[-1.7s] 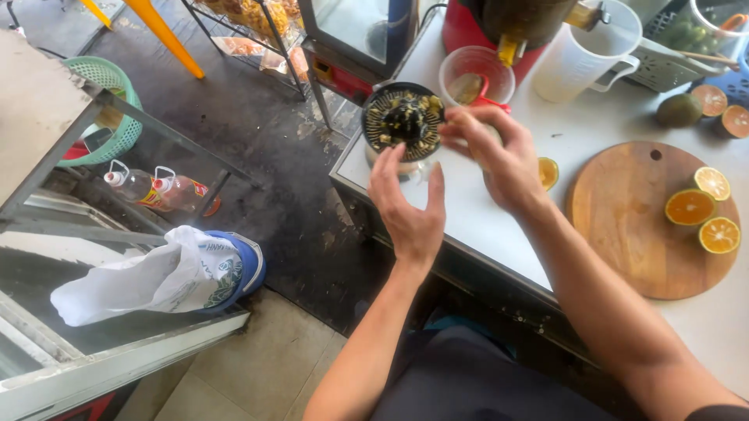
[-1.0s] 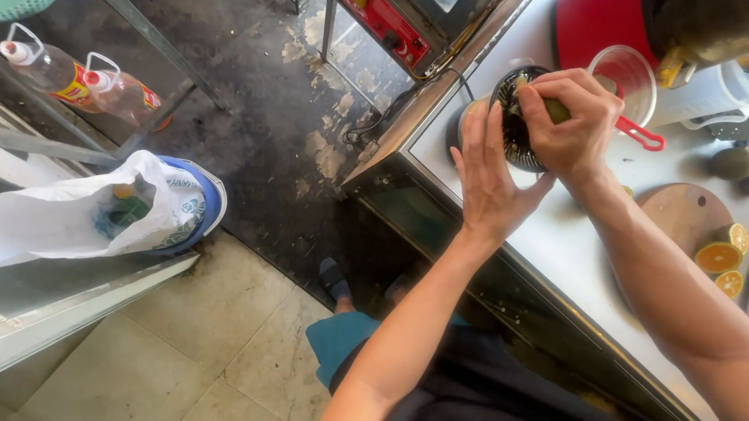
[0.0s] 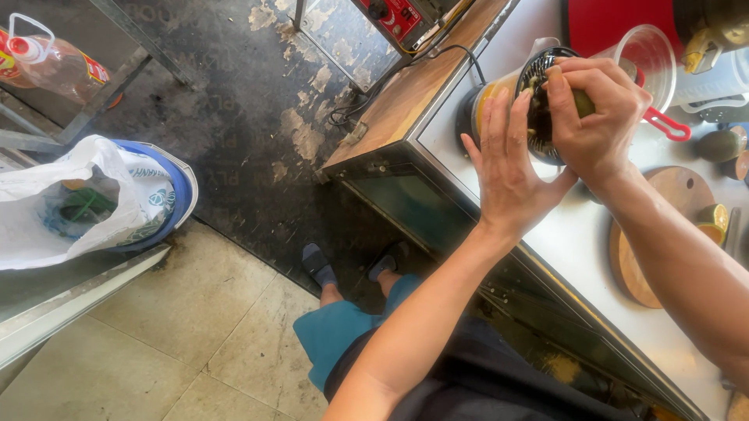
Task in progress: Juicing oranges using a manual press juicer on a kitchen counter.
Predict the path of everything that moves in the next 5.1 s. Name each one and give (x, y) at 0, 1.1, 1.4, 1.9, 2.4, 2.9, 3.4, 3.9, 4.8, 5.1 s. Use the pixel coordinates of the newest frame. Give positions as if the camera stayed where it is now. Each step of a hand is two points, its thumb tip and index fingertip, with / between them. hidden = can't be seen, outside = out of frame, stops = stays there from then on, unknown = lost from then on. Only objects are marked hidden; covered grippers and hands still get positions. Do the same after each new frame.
green-skinned orange half: (582, 103) (576, 100) (581, 101) (633, 73) (703, 165) (655, 175) stops
green-skinned orange half: (709, 233) (709, 233) (709, 233) (709, 233) (709, 233) (687, 236) (700, 249) (600, 74) (578, 80) (579, 82)
left hand: (583, 166)/(522, 99) (580, 161)/(518, 97) (586, 162)/(528, 98) (589, 163)/(554, 99) (635, 181)/(638, 126) (681, 258)/(743, 231) (744, 285)/outside (599, 174)/(545, 105) (576, 144)/(514, 75) (575, 146)/(514, 73)
right hand: (553, 77)/(554, 80) (555, 74)/(550, 78) (552, 79)/(556, 78) (583, 53)/(589, 43) (721, 137)/(704, 134) outside outside (605, 74)/(622, 63) (546, 53)/(551, 61) (551, 52)/(547, 68)

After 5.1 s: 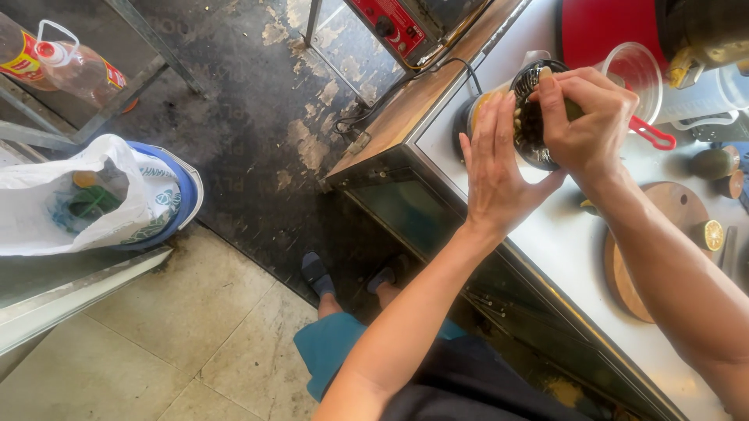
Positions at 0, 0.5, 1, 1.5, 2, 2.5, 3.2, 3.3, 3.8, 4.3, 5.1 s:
green-skinned orange half: (571, 110) (577, 115) (585, 121) (588, 119) (582, 119) (583, 115) (572, 94) (615, 79) (703, 190) (630, 184) (630, 184)
green-skinned orange half: (717, 281) (717, 281) (717, 281) (717, 281) (717, 281) (717, 281) (717, 281) (717, 281) (717, 281) (717, 281) (647, 202)
left hand: (566, 169)/(510, 99) (566, 175)/(508, 107) (564, 194)/(486, 119) (548, 151)/(516, 99) (545, 147)/(528, 95) (543, 148)/(525, 97) (557, 142)/(486, 89) (557, 143)/(486, 92) (596, 156)/(551, 109) (716, 292)/outside (704, 231)/(690, 166)
right hand: (544, 82)/(541, 95) (551, 85)/(542, 96) (560, 91)/(558, 99) (566, 86)/(561, 98) (559, 89)/(555, 96) (563, 84)/(560, 91) (564, 80)/(567, 81) (610, 55)/(602, 61) (744, 175)/(742, 155) outside (686, 164)/(659, 168)

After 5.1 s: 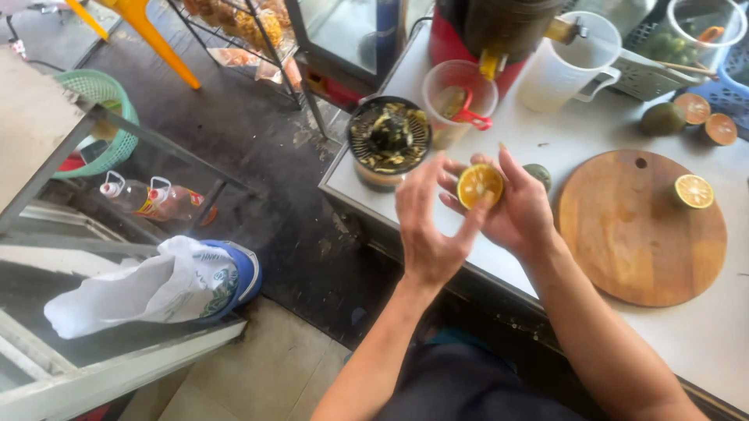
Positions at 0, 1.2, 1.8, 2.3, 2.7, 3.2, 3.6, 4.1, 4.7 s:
green-skinned orange half: (480, 186) (399, 122) (401, 107) (394, 104) (389, 104) (388, 105) (390, 105) (390, 105) (408, 97)
left hand: (492, 200)/(445, 153) (415, 164)/(358, 123) (429, 158)/(369, 104) (427, 158)/(365, 104) (424, 157)/(364, 104) (427, 160)/(366, 103) (429, 160)/(371, 103) (435, 159)/(374, 104) (433, 159)/(380, 104)
right hand: (510, 145)/(479, 156) (381, 112)/(385, 119) (381, 93)/(387, 98) (383, 90)/(386, 103) (382, 90)/(385, 101) (386, 90)/(389, 103) (388, 91)/(391, 101) (389, 88)/(393, 96) (400, 82)/(400, 90)

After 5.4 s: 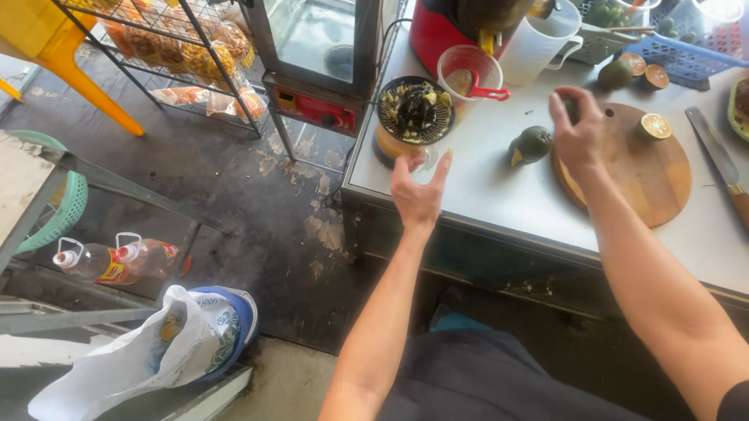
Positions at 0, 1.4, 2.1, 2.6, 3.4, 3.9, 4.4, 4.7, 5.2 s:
green-skinned orange half: (654, 127) (599, 150) (505, 191) (410, 89) (410, 100) (419, 97) (415, 100) stops
left hand: (452, 154)/(423, 151) (618, 163)/(616, 127) (488, 182)/(474, 155) (428, 144)/(360, 129) (420, 144)/(354, 131) (425, 146)/(360, 127) stops
right hand: (550, 97)/(555, 88) (699, 205)/(687, 197) (520, 161)/(496, 162) (387, 94)/(389, 82) (372, 95)/(380, 96) (379, 88)/(387, 101) (372, 93)/(379, 103) stops

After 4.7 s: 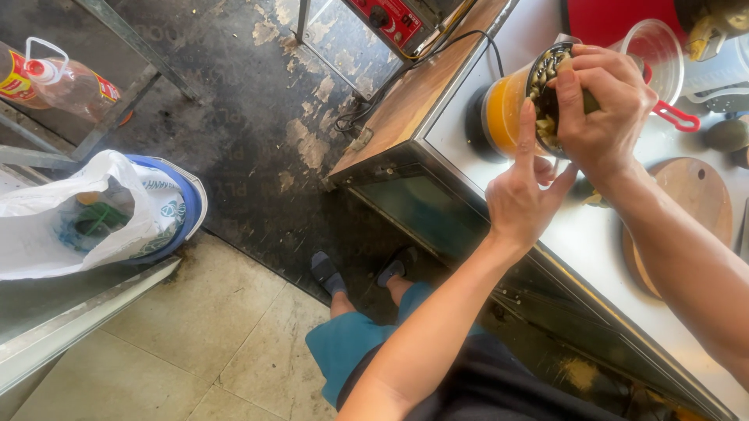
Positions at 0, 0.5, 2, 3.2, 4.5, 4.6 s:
green-skinned orange half: (589, 101) (586, 101) (594, 93) (679, 173) (126, 249) (116, 250)
squeezed orange peel: (594, 198) (594, 198) (594, 198) (594, 198) (136, 268) hidden
left hand: (575, 165)/(518, 109) (573, 164)/(518, 109) (581, 161)/(524, 106) (626, 196)/(609, 171) (229, 296)/(228, 284) (220, 288)/(223, 274)
right hand: (563, 69)/(559, 86) (565, 72)/(557, 85) (577, 68)/(569, 73) (659, 161)/(683, 147) (151, 285)/(67, 211) (154, 251)/(104, 190)

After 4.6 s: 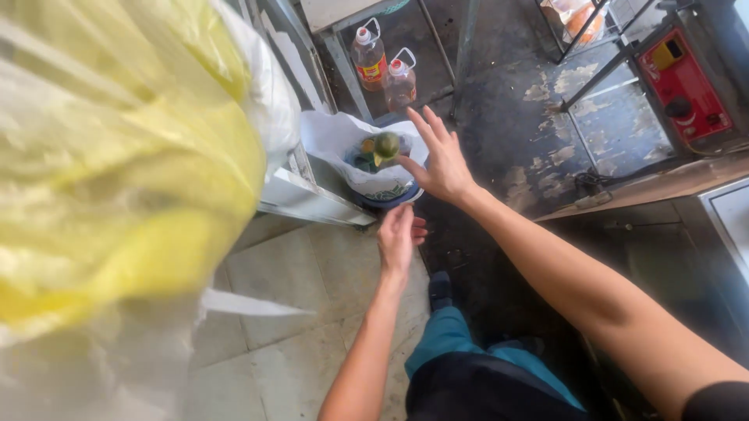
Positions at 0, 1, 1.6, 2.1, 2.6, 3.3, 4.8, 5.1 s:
left hand: (410, 209)/(411, 205) outside outside outside outside outside outside outside
right hand: (400, 159)/(409, 108) outside outside outside outside outside outside outside

